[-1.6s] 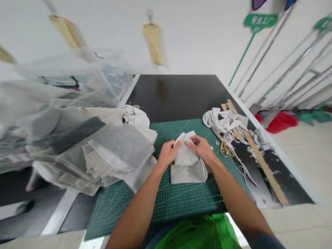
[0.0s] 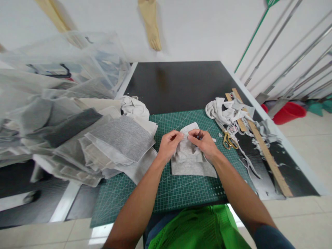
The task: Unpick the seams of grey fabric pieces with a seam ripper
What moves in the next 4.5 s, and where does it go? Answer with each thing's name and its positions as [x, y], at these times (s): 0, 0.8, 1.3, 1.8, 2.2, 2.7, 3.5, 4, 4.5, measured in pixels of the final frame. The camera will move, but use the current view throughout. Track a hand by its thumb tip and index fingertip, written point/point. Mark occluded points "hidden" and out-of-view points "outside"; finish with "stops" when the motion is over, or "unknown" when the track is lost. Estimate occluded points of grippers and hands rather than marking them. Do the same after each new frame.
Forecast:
small black seam ripper snips: [199, 136] [199, 135] [196, 135] [192, 136] [193, 135] [191, 138] [194, 136] [190, 138] [190, 137]
left hand: [183, 135]/[182, 140] [185, 136]/[184, 140] [184, 135]/[181, 136] [178, 130]/[178, 137] [180, 131]/[179, 134] [182, 132]/[182, 135] stops
right hand: [187, 137]/[189, 138] [188, 133]/[189, 137] [188, 139]/[188, 129] [186, 138]/[187, 124] [186, 138]/[186, 128] [187, 138]/[183, 129] stops

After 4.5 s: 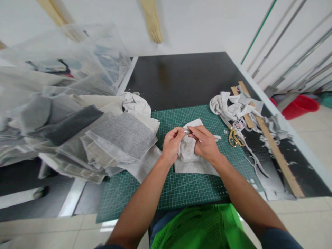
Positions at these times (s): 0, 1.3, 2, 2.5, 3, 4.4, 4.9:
light grey fabric piece: [190, 154] [189, 149] [197, 160] [207, 148] [207, 140] [199, 152] [198, 153]
small black seam ripper snips: [193, 134] [212, 141] [226, 123] hidden hidden [198, 132] [192, 138]
left hand: [186, 131]/[185, 133] [160, 116]/[159, 122] [189, 104]/[186, 108] [186, 148]/[189, 139] [179, 127]/[179, 124] [182, 133]/[180, 132] [180, 135]/[179, 138]
right hand: [191, 135]/[185, 128] [205, 147]/[206, 144] [216, 129]/[216, 119] [218, 110]/[216, 111] [235, 113]/[238, 113] [186, 133]/[188, 136] [180, 141]/[183, 138]

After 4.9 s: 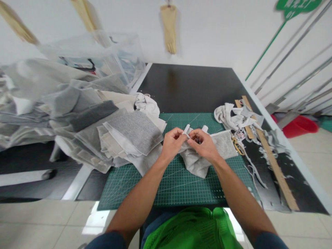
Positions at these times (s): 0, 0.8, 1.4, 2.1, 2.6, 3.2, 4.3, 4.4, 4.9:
small black seam ripper snips: [198, 139] [200, 139] [200, 136] [196, 139] [197, 140] [196, 141] [201, 138] [199, 139] [210, 132]
left hand: [187, 136]/[185, 138] [189, 140]/[187, 143] [188, 136]/[187, 137] [186, 136]/[185, 135] [188, 139]/[187, 139] [187, 140]/[187, 140] [186, 136]/[185, 137] [186, 134]/[184, 135] [194, 158]/[194, 145]
right hand: [187, 140]/[189, 139] [189, 139]/[190, 140] [191, 138]/[191, 132] [190, 140]/[189, 133] [190, 140]/[187, 136] [190, 140]/[186, 138] [192, 137]/[192, 134] [187, 144]/[189, 137] [203, 129]/[200, 133]

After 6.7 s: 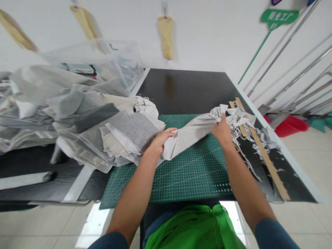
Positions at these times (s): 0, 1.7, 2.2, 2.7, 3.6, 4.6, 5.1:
light grey fabric piece: [191, 133] [194, 147] [190, 145] [192, 152] [192, 151] [192, 152] [190, 153]
small black seam ripper snips: hidden hidden [199, 126] [197, 134] [201, 133] [201, 132] [194, 132]
left hand: [176, 136]/[178, 130] [176, 126]/[175, 131] [177, 129]/[179, 134] [190, 141]/[184, 136] [189, 139]/[183, 136] [190, 136]/[188, 138] [184, 131]/[184, 131]

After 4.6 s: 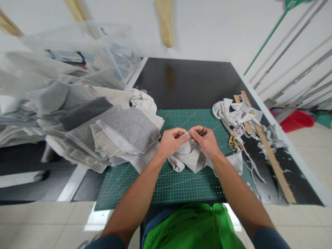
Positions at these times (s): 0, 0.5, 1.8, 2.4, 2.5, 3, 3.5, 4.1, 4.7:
light grey fabric piece: [193, 153] [190, 154] [192, 155] [193, 156] [193, 156] [192, 155] [192, 156] [191, 152] [203, 141]
small black seam ripper snips: [203, 131] [195, 130] [192, 135] [192, 136] [193, 136] [196, 136] [196, 136] [197, 136] [234, 120]
left hand: [190, 135]/[188, 137] [184, 129]/[184, 129] [184, 132]/[186, 131] [185, 132]/[186, 133] [185, 132]/[187, 133] [185, 133]/[186, 133] [186, 134]/[188, 135] [179, 126]/[179, 125] [181, 139]/[181, 135]
right hand: [190, 131]/[190, 134] [190, 133]/[188, 124] [187, 135]/[183, 130] [186, 135]/[183, 133] [188, 134]/[183, 133] [190, 137]/[187, 133] [189, 137]/[186, 134] [186, 139]/[188, 136] [221, 115]/[221, 119]

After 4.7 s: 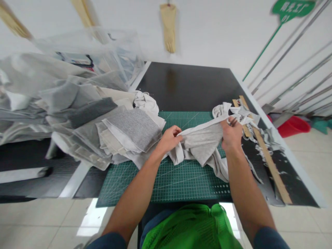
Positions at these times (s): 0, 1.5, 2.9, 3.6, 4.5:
light grey fabric piece: [203, 142] [203, 153] [201, 154] stops
small black seam ripper snips: [232, 122] [200, 130] [196, 135] [198, 135] [200, 134]
left hand: [182, 139]/[182, 135] [182, 131]/[181, 131] [187, 130]/[185, 135] [186, 132]/[187, 134] [188, 136]/[187, 136]
right hand: [220, 117]/[221, 121] [194, 134]/[190, 127] [187, 134]/[190, 138] stops

